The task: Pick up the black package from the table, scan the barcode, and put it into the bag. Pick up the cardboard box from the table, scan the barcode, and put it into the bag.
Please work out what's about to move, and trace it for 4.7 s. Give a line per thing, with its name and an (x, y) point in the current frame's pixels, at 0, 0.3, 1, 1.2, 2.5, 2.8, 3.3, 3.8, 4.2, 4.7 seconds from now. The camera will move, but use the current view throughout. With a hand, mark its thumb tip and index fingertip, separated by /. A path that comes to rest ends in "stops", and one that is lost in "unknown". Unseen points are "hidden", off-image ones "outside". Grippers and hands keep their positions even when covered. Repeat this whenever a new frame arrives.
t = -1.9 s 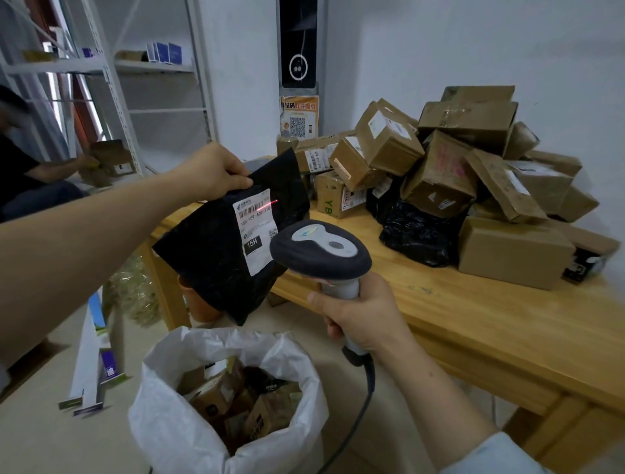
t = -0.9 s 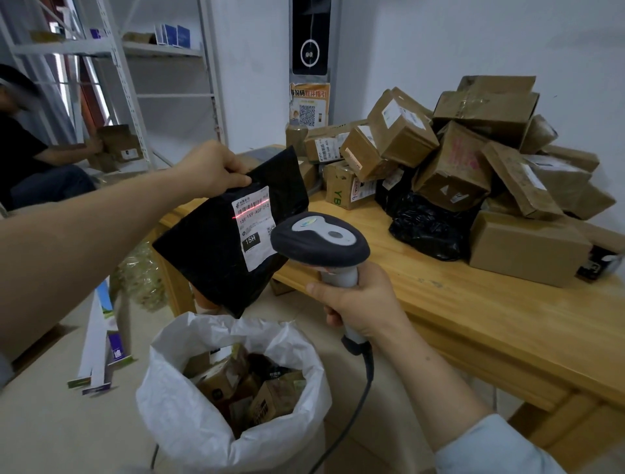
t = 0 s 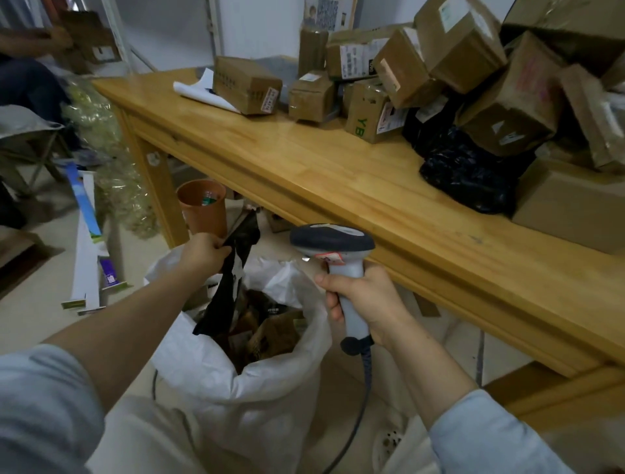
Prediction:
gray barcode scanner: (342, 269) (347, 266) outside outside outside outside outside (607, 251) (528, 237) (449, 239)
flat black plastic package: (229, 279) (254, 299) stops
cardboard box with blue-marked label: (571, 203) (571, 203) (571, 203) (571, 203) (580, 230) (560, 244) (552, 245) (565, 222) (420, 157) (346, 152)
left hand: (225, 250)/(223, 262) (228, 268)/(223, 276) (517, 189)/(500, 150) (575, 205)/(552, 138) (514, 257)/(546, 183) (535, 243)/(536, 165) (500, 209)/(506, 163) (513, 223)/(472, 208) (379, 211)/(361, 182) (323, 203)/(301, 166)
right hand: (315, 277)/(323, 285) (321, 273)/(331, 285) outside/(614, 229) outside outside outside outside (586, 222)/(574, 227) (491, 212)/(482, 234) (402, 244)/(421, 258)

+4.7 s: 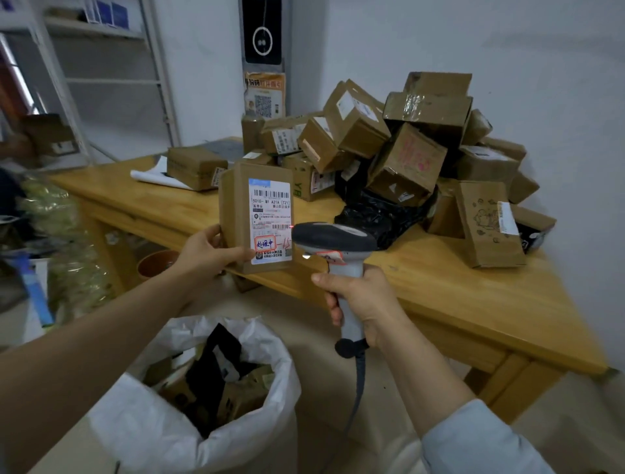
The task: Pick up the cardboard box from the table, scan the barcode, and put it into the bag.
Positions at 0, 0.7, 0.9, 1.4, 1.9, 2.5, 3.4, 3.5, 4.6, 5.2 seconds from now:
gray barcode scanner: (343, 268) (330, 270) (311, 282) (261, 307) (255, 311) (323, 280) (565, 283) (567, 284) (438, 253) (326, 275)
cardboard box with blue-marked label: (257, 217) (245, 219) (205, 246) (189, 346) (190, 386) (194, 406) stops
flat cardboard box with doodles: (490, 223) (490, 223) (490, 223) (490, 223) (490, 223) (490, 223) (496, 221) (497, 222) (362, 214) (237, 223)
left hand: (255, 255)/(237, 229) (241, 257)/(228, 234) (206, 267)/(193, 270) (200, 360)/(169, 356) (188, 424)/(172, 390) (251, 303)/(246, 275) (487, 237)/(470, 233) (485, 235)/(471, 231) (349, 226)/(340, 246) (223, 210)/(216, 196)
right hand: (312, 277)/(325, 285) (298, 279)/(310, 285) (280, 292)/(292, 297) (240, 316)/(250, 325) (236, 321)/(244, 328) (295, 287)/(303, 287) (526, 278)/(533, 274) (527, 280)/(535, 275) (401, 237)/(414, 244) (305, 289)/(317, 289)

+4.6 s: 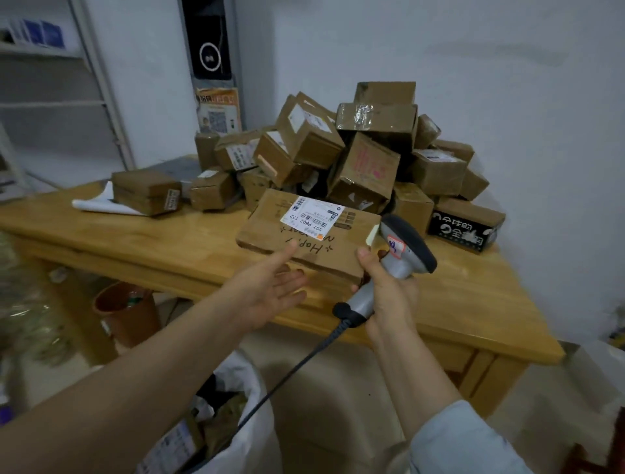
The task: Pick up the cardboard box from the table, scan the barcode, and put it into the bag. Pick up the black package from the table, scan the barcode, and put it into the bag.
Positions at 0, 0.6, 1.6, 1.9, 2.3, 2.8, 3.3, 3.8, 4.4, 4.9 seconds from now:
gray barcode scanner: (394, 264) (282, 299) (238, 326) (216, 347) (211, 342) (322, 273) (407, 269) (402, 273) (373, 276) (335, 280)
flat cardboard box with doodles: (311, 233) (187, 250) (145, 303) (130, 399) (133, 403) stops
crumpled black plastic package: (337, 217) (337, 217) (337, 217) (337, 217) (337, 217) (337, 217) (338, 233) (325, 211) (281, 252) (260, 237)
left hand: (301, 245)/(297, 265) (166, 240)/(159, 225) (112, 298)/(100, 294) (94, 389)/(74, 392) (102, 365)/(96, 373) (261, 250)/(244, 233) (331, 248)/(336, 231) (308, 215)/(313, 211) (252, 229)/(244, 249) (231, 221)/(215, 213)
right hand: (355, 251)/(370, 256) (260, 318)/(273, 315) (216, 350)/(228, 342) (198, 369)/(209, 365) (192, 362)/(202, 361) (294, 277)/(301, 279) (378, 271)/(384, 269) (374, 273)/(380, 272) (343, 280)/(351, 279) (307, 291)/(313, 287)

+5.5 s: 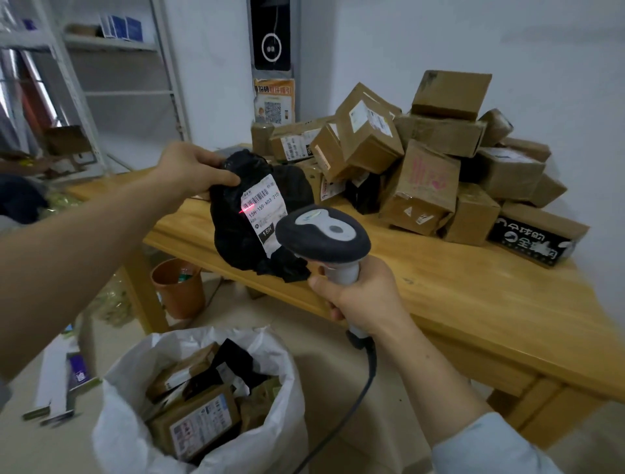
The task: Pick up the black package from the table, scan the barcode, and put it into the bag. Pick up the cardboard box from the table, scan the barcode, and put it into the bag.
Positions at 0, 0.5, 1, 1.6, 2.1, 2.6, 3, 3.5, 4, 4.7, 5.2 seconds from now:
gray barcode scanner: (334, 258) (314, 263) (303, 267) (281, 298) (260, 335) (272, 319) (386, 265) (472, 237) (438, 210) (409, 257) (428, 268)
crumpled black plastic package: (260, 215) (232, 229) (220, 233) (199, 273) (174, 350) (181, 383) stops
cardboard box with yellow-marked label: (369, 130) (369, 130) (369, 130) (369, 130) (369, 130) (369, 130) (369, 130) (371, 130) (369, 130) (335, 219) (356, 255)
left hand: (237, 181)/(229, 163) (217, 185)/(208, 168) (205, 188)/(195, 173) (172, 242)/(153, 243) (142, 351)/(127, 360) (186, 316)/(184, 321) (322, 239)/(309, 219) (400, 151)/(361, 161) (378, 127)/(347, 140) (322, 245)/(318, 246) (330, 211)/(311, 203)
right hand: (312, 277)/(325, 279) (294, 286)/(308, 286) (283, 291)/(296, 289) (255, 320)/(268, 316) (241, 352)/(246, 353) (250, 330)/(254, 329) (360, 263)/(365, 270) (438, 233)/(445, 238) (412, 208)/(414, 209) (377, 256)/(384, 262) (401, 254)/(401, 261)

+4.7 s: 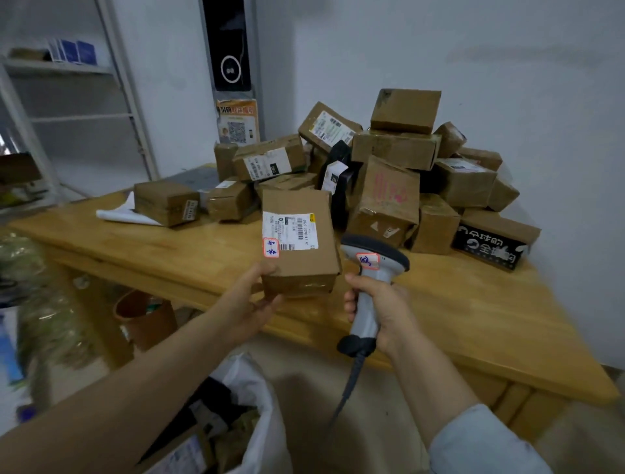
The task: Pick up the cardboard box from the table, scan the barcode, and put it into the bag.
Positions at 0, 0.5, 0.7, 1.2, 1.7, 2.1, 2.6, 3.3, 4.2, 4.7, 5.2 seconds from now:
gray barcode scanner: (372, 279) (392, 288) (389, 283) (374, 281) (322, 291) (269, 306) (243, 306) (257, 375) (267, 399) (256, 390) (261, 388)
cardboard box with yellow-marked label: (299, 241) (322, 278) (323, 276) (296, 279) (230, 241) (175, 246) (153, 252) (124, 317) (204, 394) (192, 415) (192, 415)
white woven bag: (225, 420) (225, 420) (225, 420) (225, 420) (225, 420) (225, 420) (225, 420) (225, 420) (168, 447) (164, 446) (158, 453)
left hand: (283, 271)/(281, 272) (292, 235)/(273, 226) (303, 250)/(295, 223) (266, 251)/(262, 256) (186, 253)/(187, 243) (137, 266)/(122, 240) (116, 271)/(95, 248) (84, 347)/(78, 342) (205, 392)/(181, 398) (143, 413)/(125, 435) outside
right hand: (341, 280)/(348, 285) (364, 275)/(366, 281) (364, 270)/(368, 274) (345, 277)/(351, 274) (290, 286)/(292, 294) (233, 311)/(248, 333) (205, 314)/(220, 336) (233, 397)/(239, 399) (247, 404)/(264, 408) (242, 404)/(251, 401) (250, 400)/(262, 394)

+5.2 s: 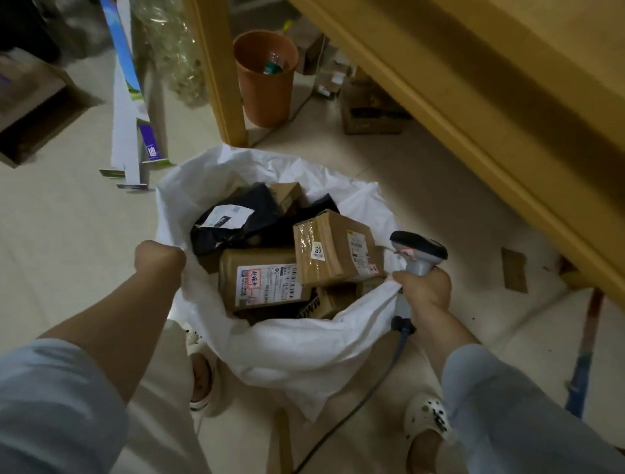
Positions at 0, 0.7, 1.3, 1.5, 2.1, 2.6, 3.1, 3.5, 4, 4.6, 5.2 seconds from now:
gray barcode scanner: (416, 264) (412, 257) (403, 229) (417, 195) (407, 260) (606, 269) hidden hidden hidden hidden hidden
white woven bag: (278, 269) (262, 267) (259, 282) (249, 259) (260, 280) (414, 249) stops
left hand: (172, 258)/(173, 259) (138, 270)/(139, 276) (139, 265)/(138, 274) (133, 248)/(132, 254) (141, 297)/(134, 299) (363, 193)/(345, 102) unknown
right hand: (398, 271)/(410, 268) (392, 269)/(403, 261) (387, 243)/(399, 236) (391, 220)/(402, 214) (391, 273)/(401, 267) (550, 247)/(553, 276) unknown

